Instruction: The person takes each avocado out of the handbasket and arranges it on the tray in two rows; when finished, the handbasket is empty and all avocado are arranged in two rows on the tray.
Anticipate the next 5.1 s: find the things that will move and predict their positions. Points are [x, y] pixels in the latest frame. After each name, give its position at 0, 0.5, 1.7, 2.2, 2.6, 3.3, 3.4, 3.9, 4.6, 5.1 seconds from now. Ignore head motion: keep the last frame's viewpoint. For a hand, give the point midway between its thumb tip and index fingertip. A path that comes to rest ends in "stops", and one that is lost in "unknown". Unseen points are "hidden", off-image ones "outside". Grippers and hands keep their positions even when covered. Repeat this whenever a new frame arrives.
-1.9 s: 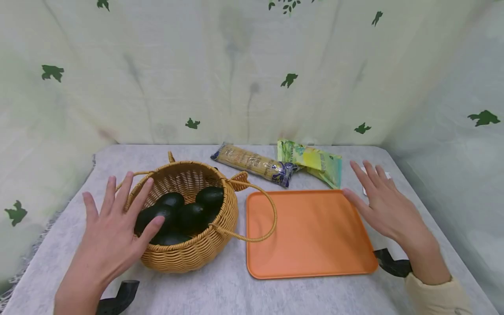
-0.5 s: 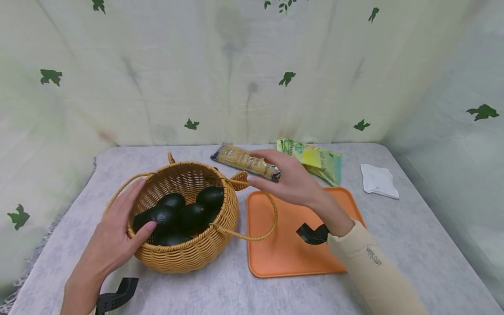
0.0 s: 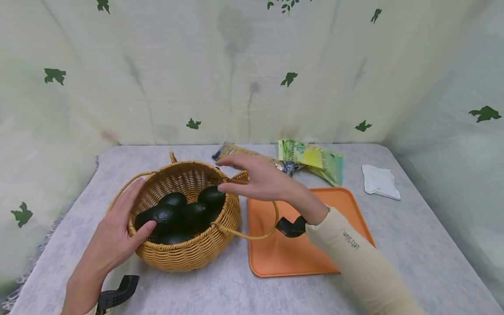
right hand: [212, 177] [187, 189] [157, 201] [154, 208] stops

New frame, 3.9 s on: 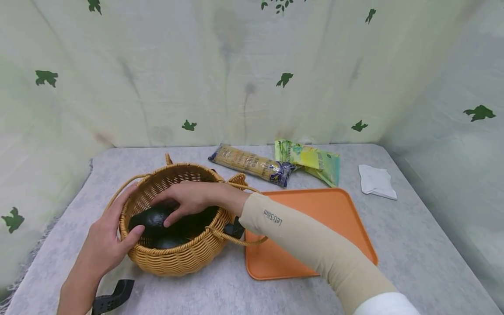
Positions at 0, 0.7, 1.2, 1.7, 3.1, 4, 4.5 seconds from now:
dark green avocado: [151, 220] [151, 221] [152, 220] [146, 225] stops
right hand: [150, 215] [150, 214] [151, 214] [153, 209] [137, 203] [131, 210] [138, 220]

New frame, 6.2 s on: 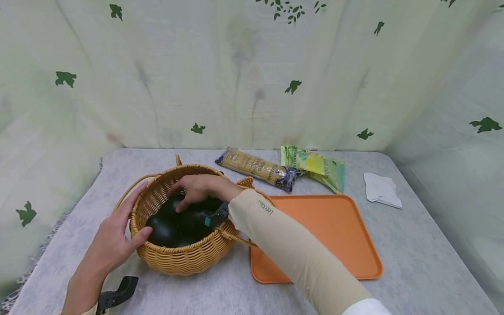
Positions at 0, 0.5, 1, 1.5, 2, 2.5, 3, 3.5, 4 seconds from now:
dark green avocado: [172, 208] [168, 209] [167, 212] [166, 211] [171, 202] [174, 201] [183, 199] [196, 196] [212, 194]
right hand: [165, 202] [164, 201] [160, 205] [159, 203] [164, 195] [169, 193] [181, 192] [197, 188] [215, 188]

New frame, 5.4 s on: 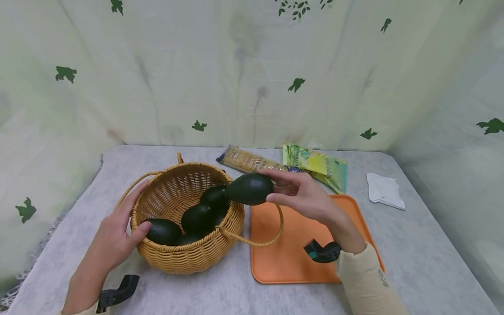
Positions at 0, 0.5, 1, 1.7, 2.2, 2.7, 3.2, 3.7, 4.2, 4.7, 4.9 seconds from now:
dark green avocado: [250, 189] [262, 186] [274, 180] [277, 186] [272, 197] [269, 201] [268, 207] [266, 208] [262, 211] stops
right hand: [255, 186] [267, 182] [277, 177] [277, 182] [271, 193] [271, 198] [267, 200] [265, 203] [257, 206] stops

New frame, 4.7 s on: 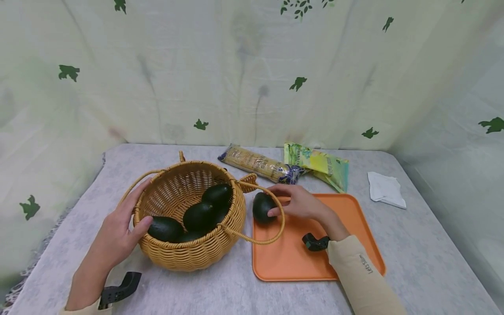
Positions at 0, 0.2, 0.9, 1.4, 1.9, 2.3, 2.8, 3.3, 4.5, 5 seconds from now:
right hand: [258, 203] [260, 203] [274, 192] [267, 179] [248, 174] [231, 175] [207, 181] [192, 189] [171, 191] [170, 196]

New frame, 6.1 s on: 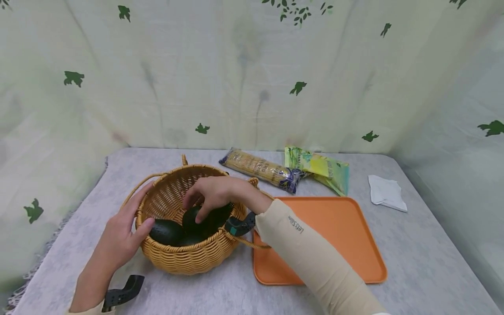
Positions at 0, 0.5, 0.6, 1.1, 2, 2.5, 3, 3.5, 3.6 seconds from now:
dark green avocado: [197, 221] [196, 221] [196, 220] [196, 221] [186, 216] [190, 215] [192, 213] [200, 206] [204, 205]
right hand: [183, 214] [182, 215] [182, 216] [179, 216] [172, 207] [178, 203] [183, 200] [195, 191] [198, 191]

